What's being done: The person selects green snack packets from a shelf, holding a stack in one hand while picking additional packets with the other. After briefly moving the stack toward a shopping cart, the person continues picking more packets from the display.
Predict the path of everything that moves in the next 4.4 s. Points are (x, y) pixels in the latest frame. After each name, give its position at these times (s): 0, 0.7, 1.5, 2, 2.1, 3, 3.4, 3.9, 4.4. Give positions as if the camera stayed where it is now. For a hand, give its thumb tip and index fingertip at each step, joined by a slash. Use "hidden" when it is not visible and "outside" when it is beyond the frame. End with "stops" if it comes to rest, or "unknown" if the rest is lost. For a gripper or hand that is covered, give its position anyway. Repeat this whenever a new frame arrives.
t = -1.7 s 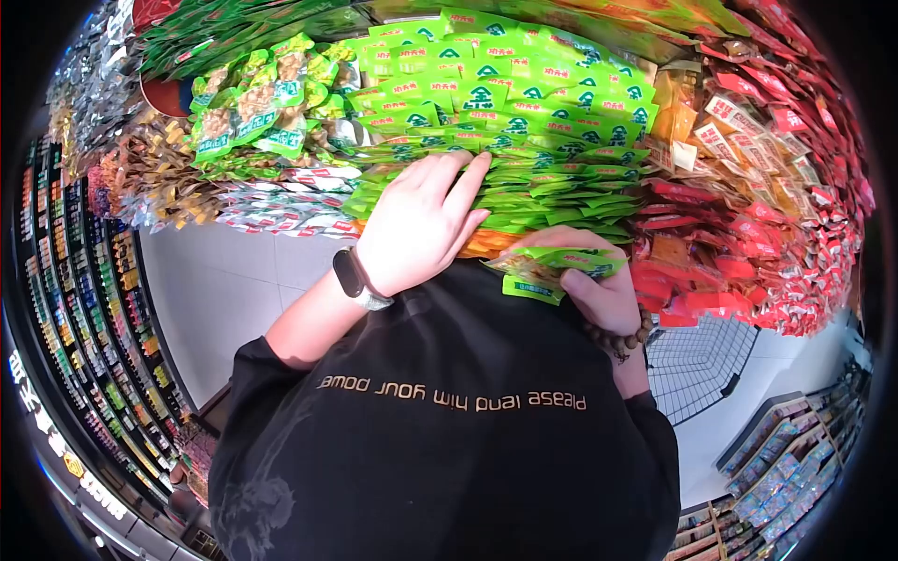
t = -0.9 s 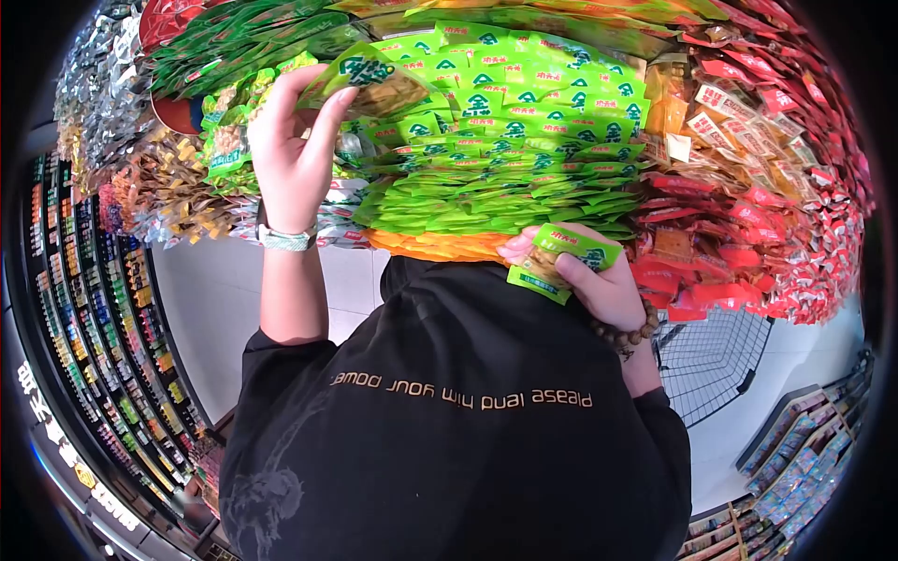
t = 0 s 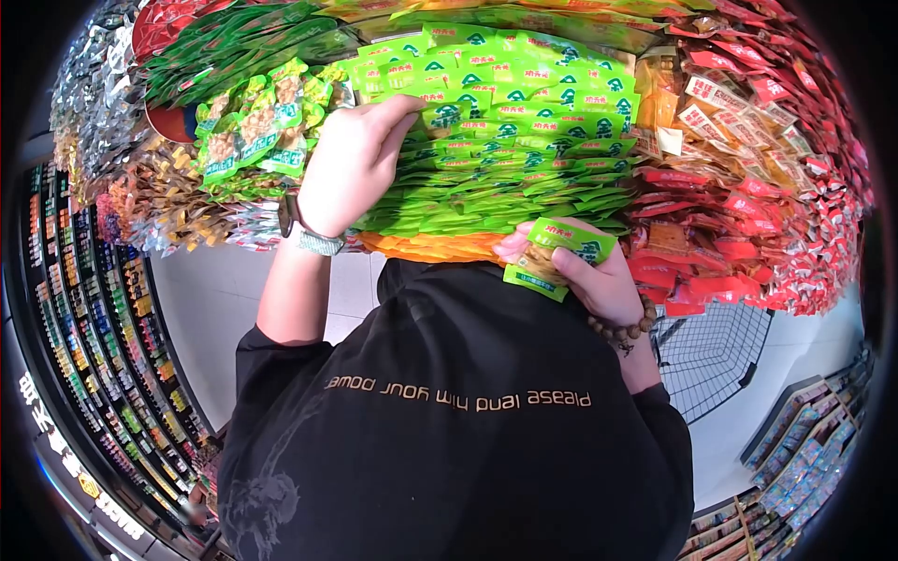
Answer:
green snack packet: (557, 258) (554, 257) (554, 257) (551, 252) (550, 253) (530, 245) (401, 67) (448, 105) (462, 119)
left hand: (407, 122)/(421, 104) (425, 138)/(435, 131) (363, 115)/(383, 91) (384, 105)/(401, 86) (395, 101)/(410, 81) (497, 243)/(501, 224) (357, 89)/(349, 69) (422, 111)/(427, 90) (440, 130)/(439, 127)
right hand: (549, 252)/(523, 228) (553, 249)/(526, 234) (553, 255)/(534, 226) (555, 247)/(536, 221) (557, 246)/(537, 220) (519, 259)/(525, 228) (538, 227)/(528, 215) (540, 221)/(531, 211) (510, 132)/(488, 109)

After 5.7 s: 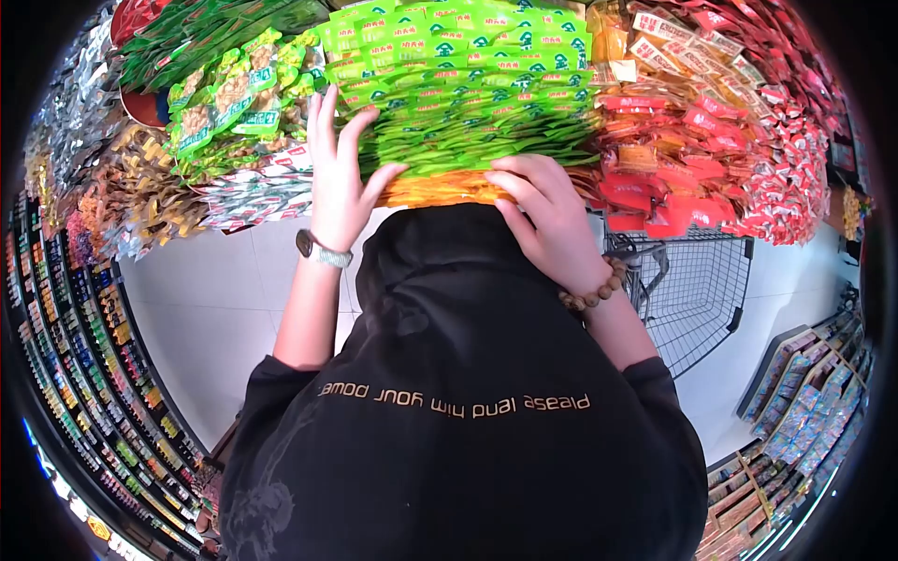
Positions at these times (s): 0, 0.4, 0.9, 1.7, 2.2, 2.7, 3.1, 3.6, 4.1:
wire shopping cart: (685, 297) (685, 297) (672, 328) (649, 342) (621, 349) (636, 329) (649, 325) (648, 334) (644, 342)
left hand: (397, 163)/(373, 112) (402, 137)/(382, 95) (384, 173)/(365, 132) (361, 292)/(364, 293) (360, 285)/(359, 292) (351, 291)/(350, 297) (353, 287)/(350, 294) (344, 259)/(343, 268) (357, 268)/(353, 274)
right hand: (504, 203)/(497, 179) (504, 227)/(497, 211) (580, 295)/(611, 299) (552, 305)/(569, 310) (500, 311)/(518, 312) (529, 269)/(547, 264) (566, 271)/(581, 266) (557, 274)/(582, 274) (549, 280)/(580, 278)

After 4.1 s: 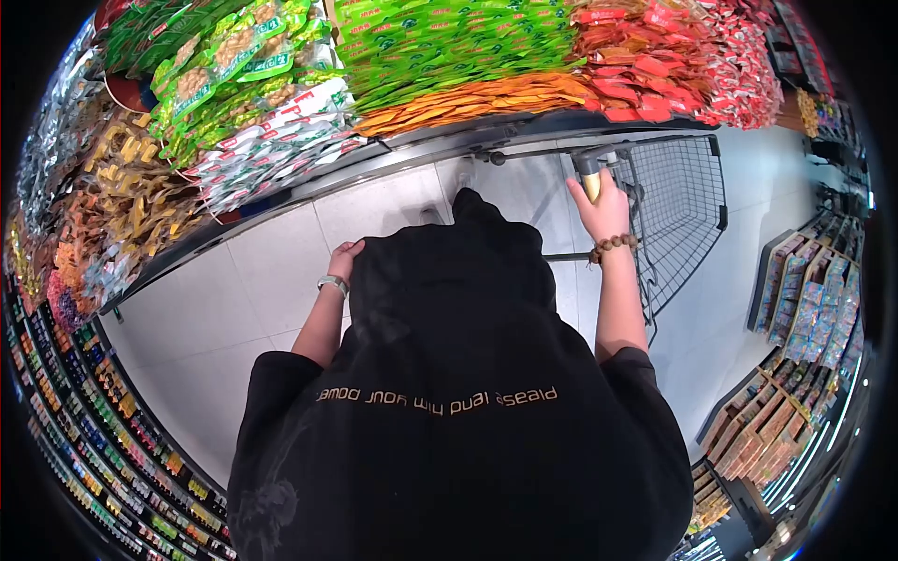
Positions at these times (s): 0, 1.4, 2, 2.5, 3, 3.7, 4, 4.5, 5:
wire shopping cart: (668, 217) (677, 84) stops
stack of green snack packets: hidden hidden (463, 30) (458, 18) outside (468, 12) (550, 68) (549, 79) (541, 86)
left hand: (363, 239)/(360, 247) (393, 62)/(388, 33) (401, 62)/(402, 33) (395, 55)/(397, 34) (472, 15)/outside (408, 16)/(414, 3) (541, 108)/(525, 35) (436, 38)/(425, 20) (430, 40)/(420, 29)
right hand: (568, 181)/(593, 178) (510, 39)/outside (495, 37)/(485, 16) (490, 14)/(486, 11) outside (544, 23)/outside (573, 75)/(523, 54) (593, 74)/(518, 47) (579, 77)/(513, 56)

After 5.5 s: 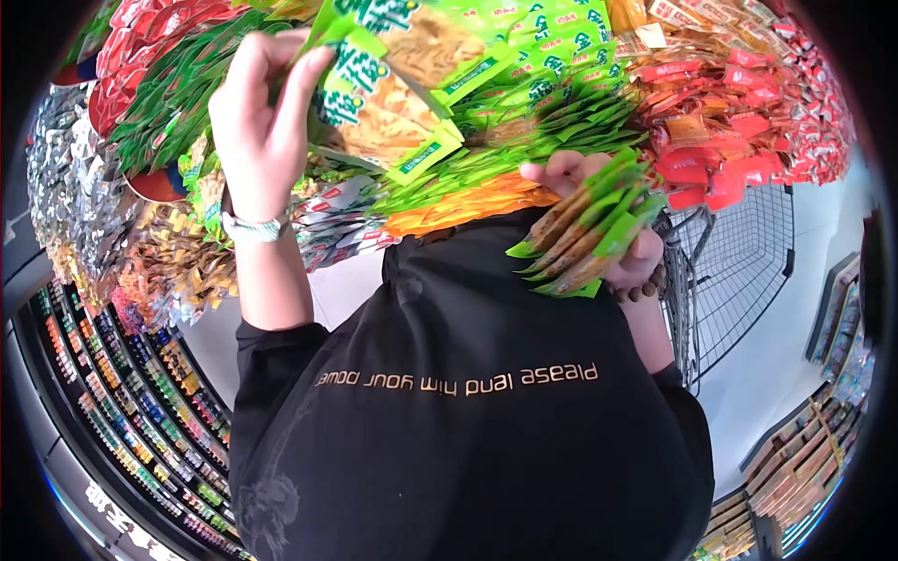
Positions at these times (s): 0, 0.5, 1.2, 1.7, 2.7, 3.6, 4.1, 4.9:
stack of green snack packets: (589, 227) (675, 248) (593, 211) (598, 219) (613, 225) (603, 215) (603, 212) (595, 214)
small bunch of green snack packets: (396, 81) (480, 164) (558, 183) hidden hidden hidden hidden hidden
small bunch of green snack packets: hidden hidden hidden (487, 104) (381, 76) hidden hidden hidden
green snack packet: hidden hidden hidden hidden hidden (447, 164) (373, 97) (385, 113)
left hand: (324, 50)/(309, 56) (480, 75)/(460, 66) (572, 240)/(569, 125) (470, 108)/(462, 71) (304, 13)/(285, 31) (399, 170)/(389, 145) (346, 105)/(348, 90) (383, 130)/(378, 113)
right hand: (644, 243)/(577, 156) (708, 167)/(677, 195) (674, 215)/(594, 163) (667, 212)/(580, 140) (686, 194)/(578, 141) (643, 195)/(593, 168) (650, 201)/(599, 173) (655, 204)/(598, 179)

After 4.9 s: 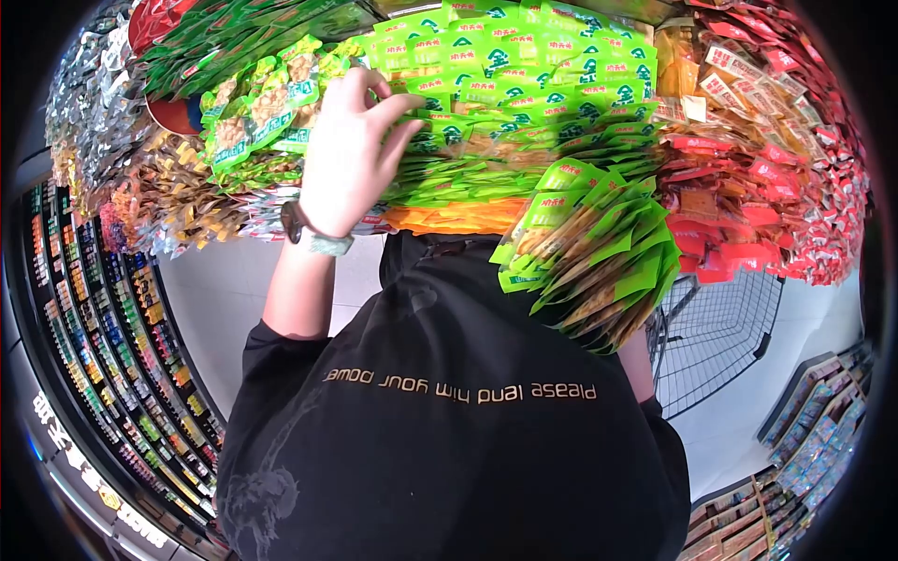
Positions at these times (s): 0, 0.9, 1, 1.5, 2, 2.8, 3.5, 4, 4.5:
left hand: (413, 125)/(413, 107) (391, 116)/(375, 105) (392, 116)/(376, 106) (407, 109)/(392, 103) (399, 84)/(400, 73) (438, 79)/(443, 71) (413, 56)/(427, 47) (396, 64)/(405, 53) (370, 66)/(380, 54)

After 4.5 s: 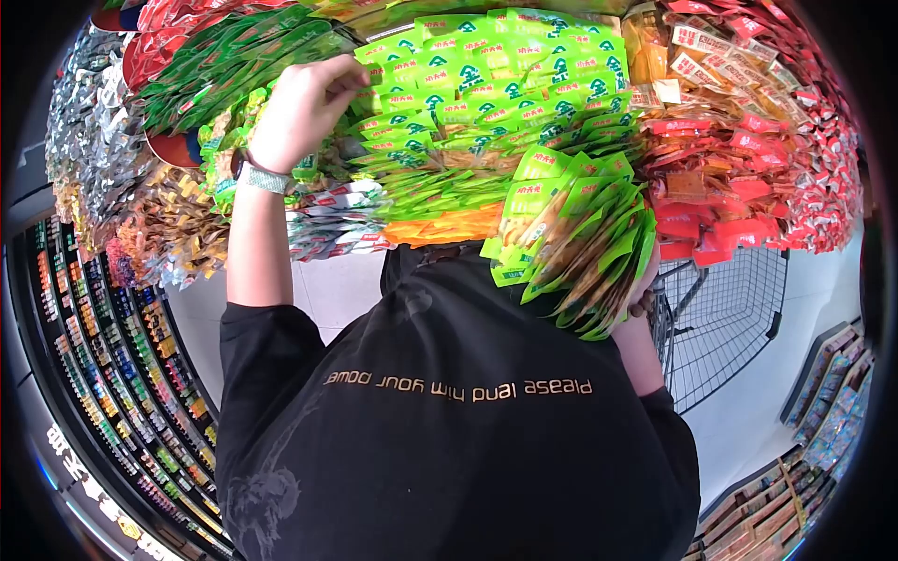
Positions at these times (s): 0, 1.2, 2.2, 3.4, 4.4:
stack of green snack packets: (574, 240) (580, 251) (596, 258) (592, 251) (585, 248)
green snack packet: hidden hidden hidden (463, 173) (454, 131)
left hand: (354, 91)/(362, 78) (418, 181)/(430, 169) (412, 168)/(421, 154) (435, 183)/(439, 175) (419, 151)/(409, 117)
right hand: (653, 241)/(603, 203) (630, 241)/(579, 206) (626, 243)/(571, 208) (637, 246)/(574, 208) (685, 271)/(580, 183)

